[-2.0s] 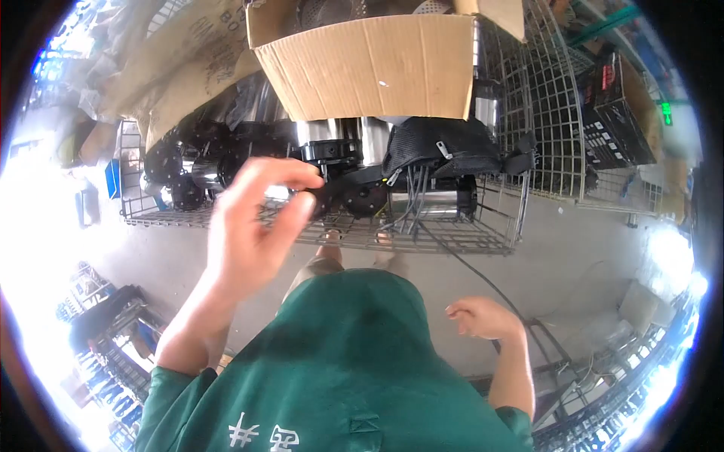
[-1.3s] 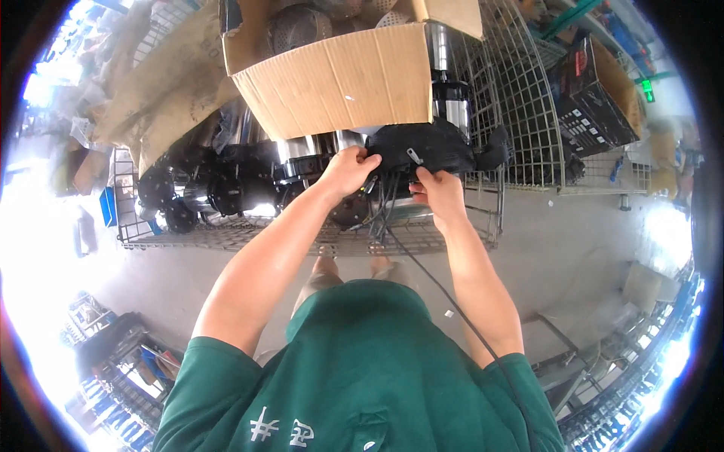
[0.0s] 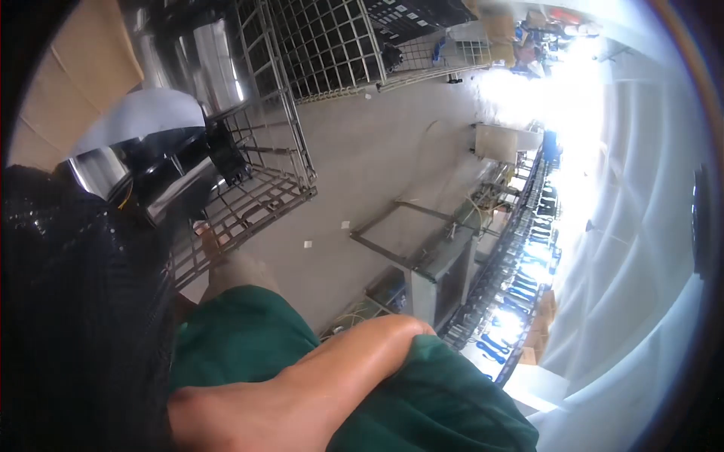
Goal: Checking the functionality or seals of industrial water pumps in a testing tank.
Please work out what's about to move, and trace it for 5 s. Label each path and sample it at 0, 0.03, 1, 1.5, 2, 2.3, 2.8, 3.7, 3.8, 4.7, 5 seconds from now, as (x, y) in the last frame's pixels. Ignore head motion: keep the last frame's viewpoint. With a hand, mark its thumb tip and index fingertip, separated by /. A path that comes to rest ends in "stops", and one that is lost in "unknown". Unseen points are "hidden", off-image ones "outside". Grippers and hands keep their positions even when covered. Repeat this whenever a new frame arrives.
black zippered waist pouch with cables: (85, 305) (86, 305) (91, 339) (125, 396) (500, 422) (456, 398) (389, 352) (334, 372) (335, 372) (316, 358) (340, 339)

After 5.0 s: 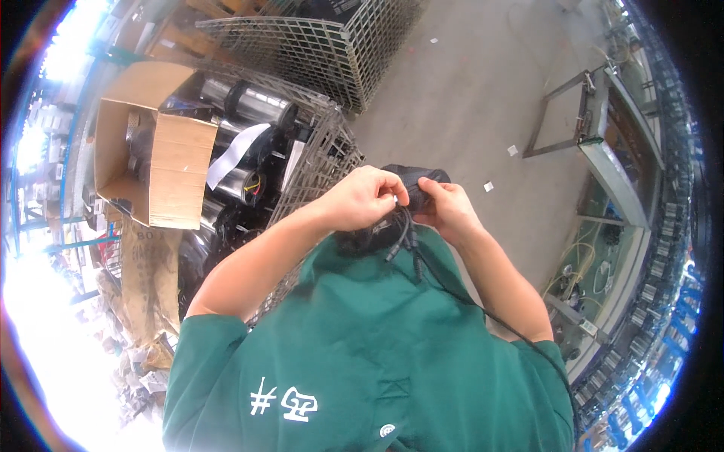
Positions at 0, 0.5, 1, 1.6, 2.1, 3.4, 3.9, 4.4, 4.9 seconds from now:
black zippered waist pouch with cables: (405, 198) (432, 171) (442, 173) (445, 188) (448, 182) (542, 222) (549, 215) (513, 273) (518, 295)
left hand: (389, 203)/(401, 205) (393, 184)/(397, 178) (406, 212)/(413, 186) (406, 207)/(408, 202) (398, 212)/(416, 197) (533, 222)/(536, 213) (569, 213)/(581, 211) (357, 151)/(357, 150) (347, 187)/(344, 184)
right hand: (422, 180)/(413, 189) (451, 163)/(439, 171) (475, 170)/(462, 171) (468, 186)/(456, 193) (471, 184)/(457, 187) (512, 258)/(510, 248) (555, 217)/(564, 205) (511, 316)/(517, 299) (481, 335)/(479, 337)

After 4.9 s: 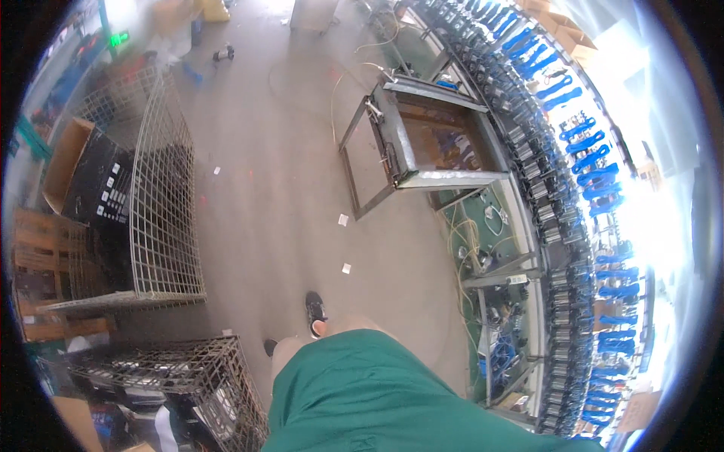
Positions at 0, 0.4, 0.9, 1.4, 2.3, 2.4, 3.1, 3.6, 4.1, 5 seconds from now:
black zippered waist pouch with cables: (434, 387) (447, 391) (463, 395) hidden hidden hidden hidden hidden hidden hidden
left hand: (253, 405)/(249, 403) (260, 406)/(251, 402) (268, 405)/(250, 397) (286, 396)/(263, 368) (424, 374)/(422, 365) (439, 377)/(437, 371) (447, 431)/(458, 421) outside outside unknown
right hand: (436, 409)/(436, 409) (448, 404)/(446, 407) (465, 393)/(459, 403) (445, 397)/(447, 383) (457, 380)/(456, 376) (457, 387)/(456, 382) (449, 432)/(445, 431) outside outside unknown

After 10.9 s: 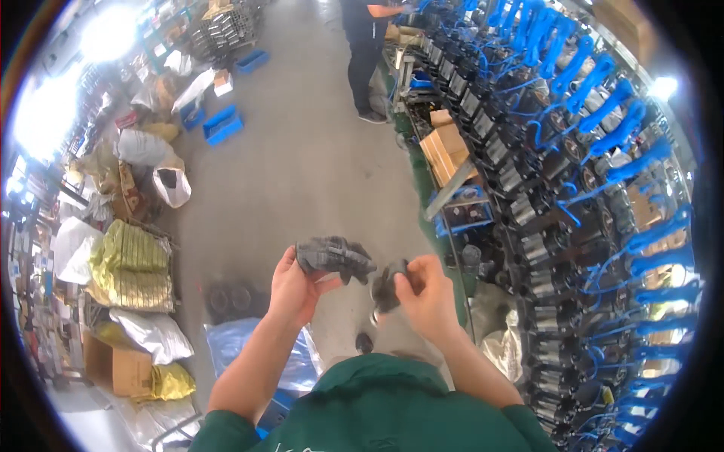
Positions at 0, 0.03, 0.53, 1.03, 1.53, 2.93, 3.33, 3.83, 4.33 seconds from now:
gray work glove: (333, 257) (329, 245) (286, 112) (271, 58) (267, 35) (279, 1) outside outside outside
gray work glove: (387, 288) (381, 278) (317, 111) (289, 51) (274, 39) (285, 4) outside hidden hidden
left hand: (308, 259)/(318, 251) (306, 241)/(316, 235) (270, 107)/(274, 105) (258, 62)/(259, 64) (263, 34)/(261, 35) (278, 2)/(279, 0) outside outside outside
right hand: (400, 287)/(411, 273) (389, 270)/(401, 254) (312, 111)/(314, 111) (285, 48)/(289, 48) (269, 33)/(272, 36) (281, 3)/(283, 4) outside outside outside

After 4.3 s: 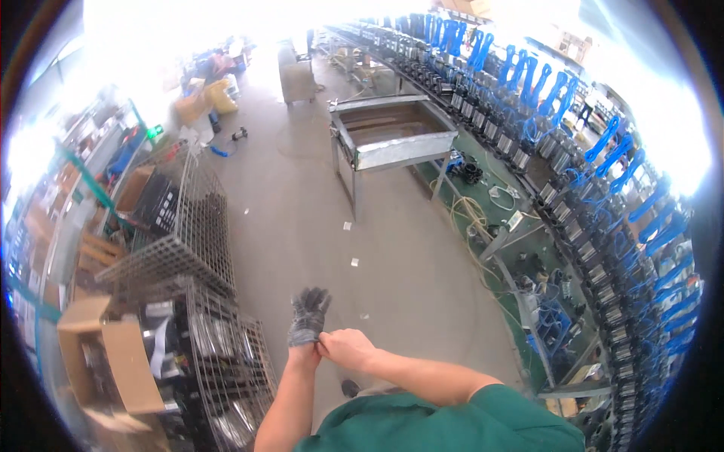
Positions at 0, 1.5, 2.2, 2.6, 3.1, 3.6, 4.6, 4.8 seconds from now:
gray work glove: (308, 315) (267, 111) (288, 70) (318, 65) (348, 64) (373, 66) (386, 74) (389, 72)
gray work glove: hidden (264, 114) (306, 67) (330, 65) (354, 67) (381, 72) (391, 79) (396, 74)
left hand: (301, 306)/(308, 290) (278, 114)/(279, 117) (297, 65)/(298, 70) (327, 64)/(327, 67) (352, 67)/(354, 65) (374, 68)/(378, 68) (381, 76)/(380, 76) (384, 73)/(383, 73)
right hand: (319, 346)/(328, 344) (260, 108)/(262, 112) (308, 68)/(308, 67) (324, 69)/(325, 64) (352, 69)/(356, 68) (377, 73)/(378, 74) (390, 77)/(394, 82) (395, 73)/(401, 75)

